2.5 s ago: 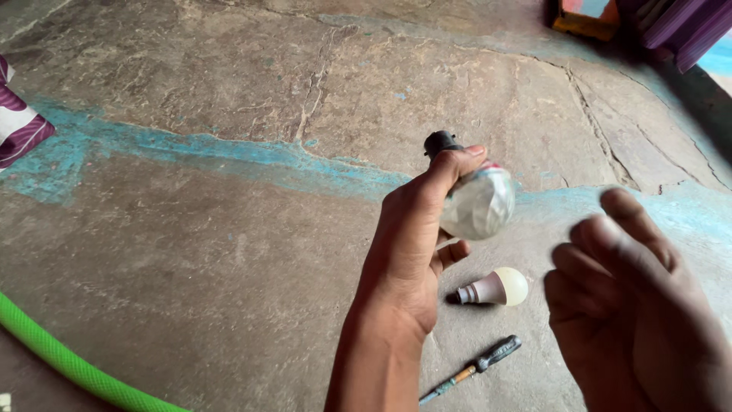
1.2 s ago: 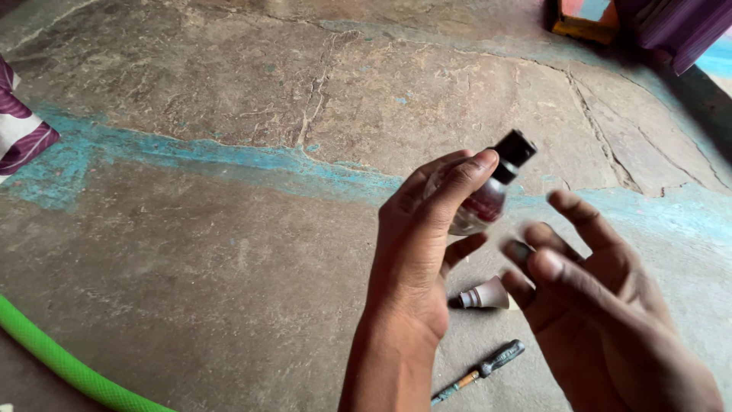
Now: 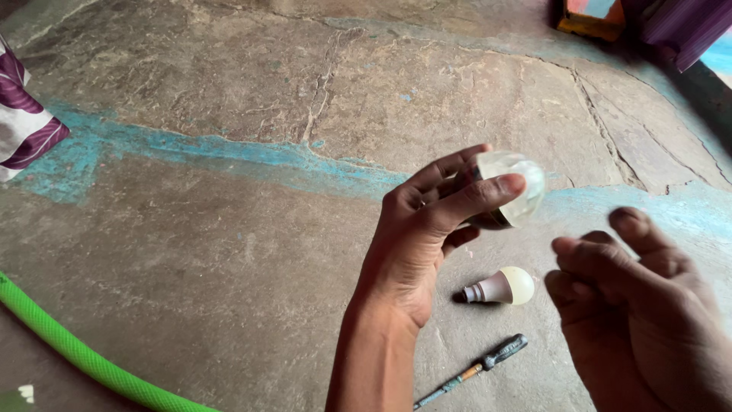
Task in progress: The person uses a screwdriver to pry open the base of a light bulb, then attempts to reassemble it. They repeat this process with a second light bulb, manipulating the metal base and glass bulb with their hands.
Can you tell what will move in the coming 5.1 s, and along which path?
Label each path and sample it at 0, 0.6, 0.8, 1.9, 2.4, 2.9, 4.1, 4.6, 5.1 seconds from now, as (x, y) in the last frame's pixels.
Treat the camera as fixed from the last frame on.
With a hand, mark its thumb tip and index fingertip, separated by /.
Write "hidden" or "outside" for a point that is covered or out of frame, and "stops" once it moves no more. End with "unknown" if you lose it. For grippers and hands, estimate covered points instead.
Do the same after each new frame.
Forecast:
faceted clear bulb with black base: (494, 190) (500, 178) (516, 208) (578, 228) (583, 220) (608, 231) (585, 243) (543, 214) (445, 224)
left hand: (511, 196)/(495, 162) (483, 161)/(470, 167) (490, 170)/(486, 157) (607, 200)/(491, 106) (568, 182)/(491, 110) (540, 197)/(455, 127) (568, 186)/(499, 112) (598, 189)/(511, 147) (464, 245)/(446, 209)
right hand: (577, 232)/(609, 209) (594, 223)/(610, 189) (507, 251)/(551, 163) (622, 228)/(629, 214) (605, 215)/(619, 196) (656, 238)/(599, 200) (612, 239)/(576, 201) (593, 230)/(557, 220) (503, 349)/(560, 362)

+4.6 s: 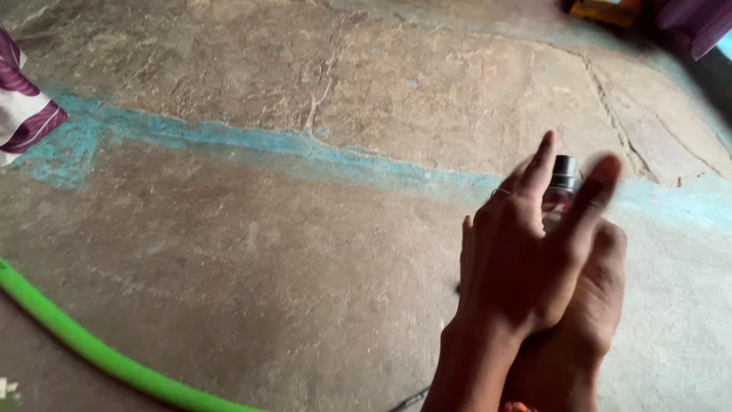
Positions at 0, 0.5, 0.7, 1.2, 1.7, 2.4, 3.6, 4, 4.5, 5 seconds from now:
faceted clear bulb with black base: (557, 204) (452, 213) (449, 219) (449, 230) (469, 239) (473, 246) (507, 284) (505, 273) (501, 246) (501, 246)
dark-handled screwdriver: (414, 399) (414, 399) (481, 358) (579, 331) (589, 281) (620, 284) (610, 291) (622, 290) (618, 286) (614, 291)
left hand: (622, 176)/(525, 133) (472, 235)/(453, 198) (493, 222)/(466, 211) (486, 232)/(470, 212) (503, 233)/(490, 211) (494, 205)/(490, 198) (537, 261)/(537, 277) (528, 238)/(532, 256) (544, 228)/(536, 244) (541, 220)/(537, 251)
right hand: (608, 221)/(570, 210) (505, 340)/(562, 354) (469, 357)/(497, 382) (581, 317)/(562, 311) (642, 270)/(633, 273) (674, 291)/(647, 277) (674, 283)/(664, 278) (695, 281)/(686, 281) (697, 273)/(689, 272) (672, 281)/(667, 280)

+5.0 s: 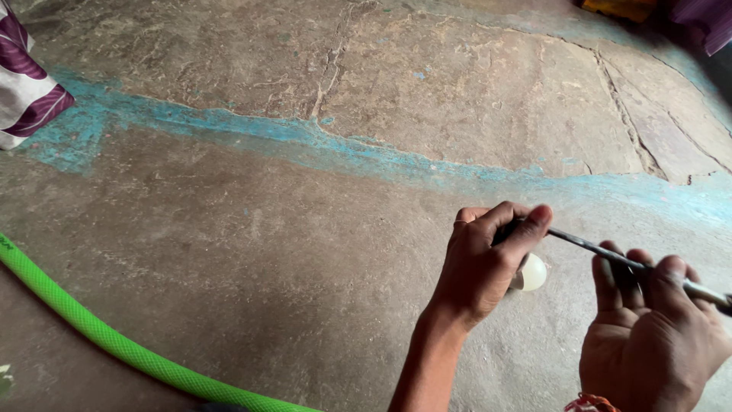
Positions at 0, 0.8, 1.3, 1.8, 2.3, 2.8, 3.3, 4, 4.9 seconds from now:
faceted clear bulb with black base: (507, 240) (506, 238) (507, 242) (509, 244) (503, 241) (523, 258) stops
dark-handled screwdriver: (636, 265) (642, 271) (641, 273) (632, 269) (663, 288) (635, 281) (657, 291) (638, 280) (637, 280)
left hand: (549, 214)/(544, 246) (551, 219)/(544, 240) (560, 228)/(548, 239) (563, 232)/(549, 238) (549, 222)/(539, 238) (536, 208)/(539, 251) (529, 204)/(538, 246) (541, 208)/(547, 244) (539, 207)/(548, 241)
right hand: (680, 279)/(675, 277) (698, 281)/(680, 276) (698, 275)/(687, 274) (677, 267)/(661, 271) (728, 295)/(696, 294) (679, 269)/(662, 281) (715, 291)/(685, 296) (678, 268)/(654, 278) (679, 272)/(665, 283)

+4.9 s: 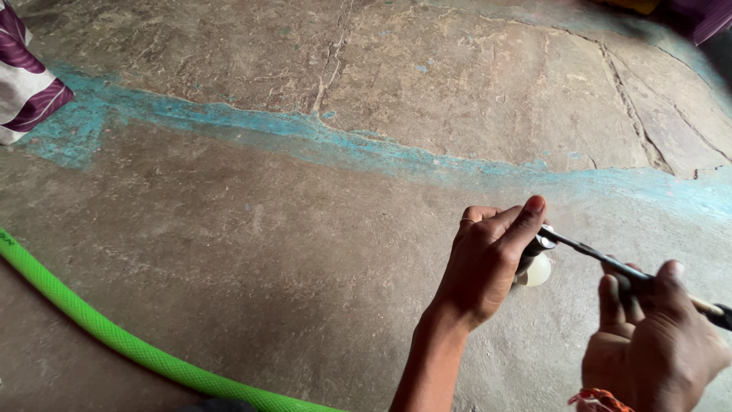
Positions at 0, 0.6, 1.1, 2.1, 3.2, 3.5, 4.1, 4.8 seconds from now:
left hand: (543, 202)/(551, 237) (540, 202)/(550, 242) (537, 204)/(549, 243) (533, 196)/(548, 242) stops
right hand: (683, 269)/(668, 280) (665, 264)/(651, 273) (682, 273)/(668, 286) (685, 266)/(670, 279) (673, 267)/(651, 278) (692, 277)/(670, 283) (680, 259)/(666, 273) (666, 257)/(651, 271)

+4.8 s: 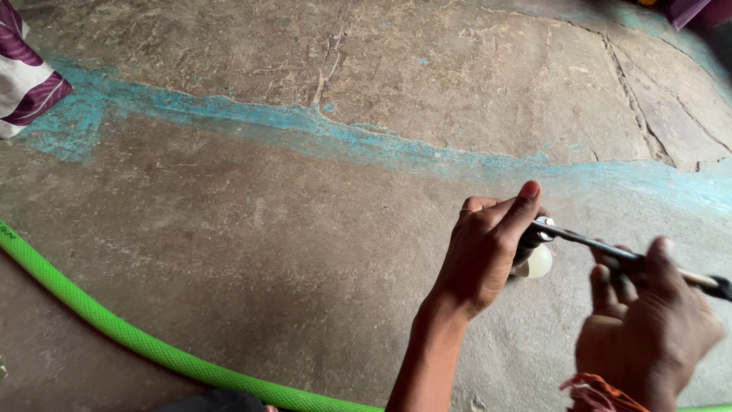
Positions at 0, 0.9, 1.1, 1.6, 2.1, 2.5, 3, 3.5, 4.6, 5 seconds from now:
faceted clear bulb with black base: (525, 245) (529, 247) (529, 246) (527, 245) (525, 248) (521, 245) (523, 245) (522, 243) (515, 265) (519, 263)
dark-handled screwdriver: (633, 257) (643, 262) (637, 259) (632, 259) (633, 262) (641, 265) (655, 271) (673, 288) (649, 278) (650, 272)
left hand: (533, 184)/(547, 232) (541, 194)/(550, 236) (540, 190)/(552, 235) (532, 187)/(548, 233) (530, 187)/(546, 232) (522, 186)/(541, 234) (527, 187)/(540, 234) (538, 215)/(542, 228) (527, 238)/(533, 250) (534, 237)/(537, 247)
right hand: (667, 248)/(653, 262) (688, 253)/(667, 262) (678, 254)/(661, 267) (664, 245)/(647, 256) (672, 246)/(661, 259) (682, 255)/(667, 269) (709, 260)/(683, 269) (727, 289)/(694, 293) (694, 269)/(696, 282) (697, 272)/(702, 280)

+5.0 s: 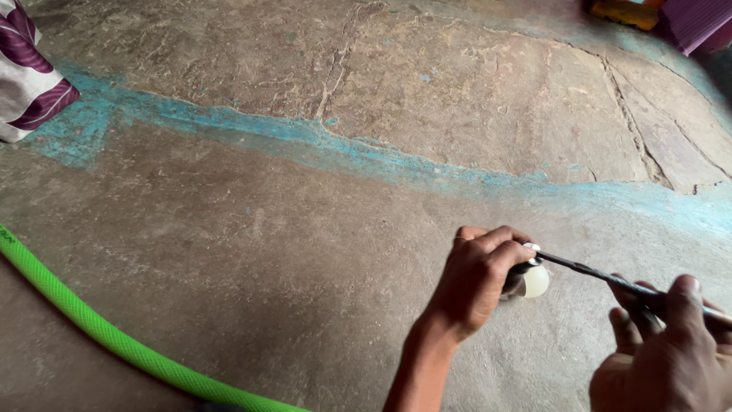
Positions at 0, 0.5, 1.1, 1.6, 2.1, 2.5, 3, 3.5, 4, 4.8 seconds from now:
faceted clear bulb with black base: (515, 279) (519, 279) (524, 278) (520, 287) (509, 275) (511, 266) (513, 263) (513, 258) (514, 258) (520, 258)
dark-handled screwdriver: (645, 292) (637, 285) (633, 287) (625, 288) (658, 300) (623, 284) (625, 283) (650, 296) (644, 293) (638, 287)
left hand: (530, 254)/(533, 263) (535, 257)/(540, 260) (549, 245)/(546, 264) (549, 270)/(543, 277) (524, 258)/(534, 258) (527, 274)/(534, 262) (528, 278)/(535, 267) (533, 279)/(540, 267) (536, 281)/(539, 269) (540, 281)/(543, 275)
right hand: (691, 293)/(696, 301) (684, 283)/(690, 294) (675, 279)/(671, 290) (659, 275)/(649, 287) (704, 295)/(685, 306) (657, 272)/(652, 280) (660, 271)/(653, 279) (694, 292)/(680, 300) (688, 282)/(677, 291) (681, 280)/(673, 290)

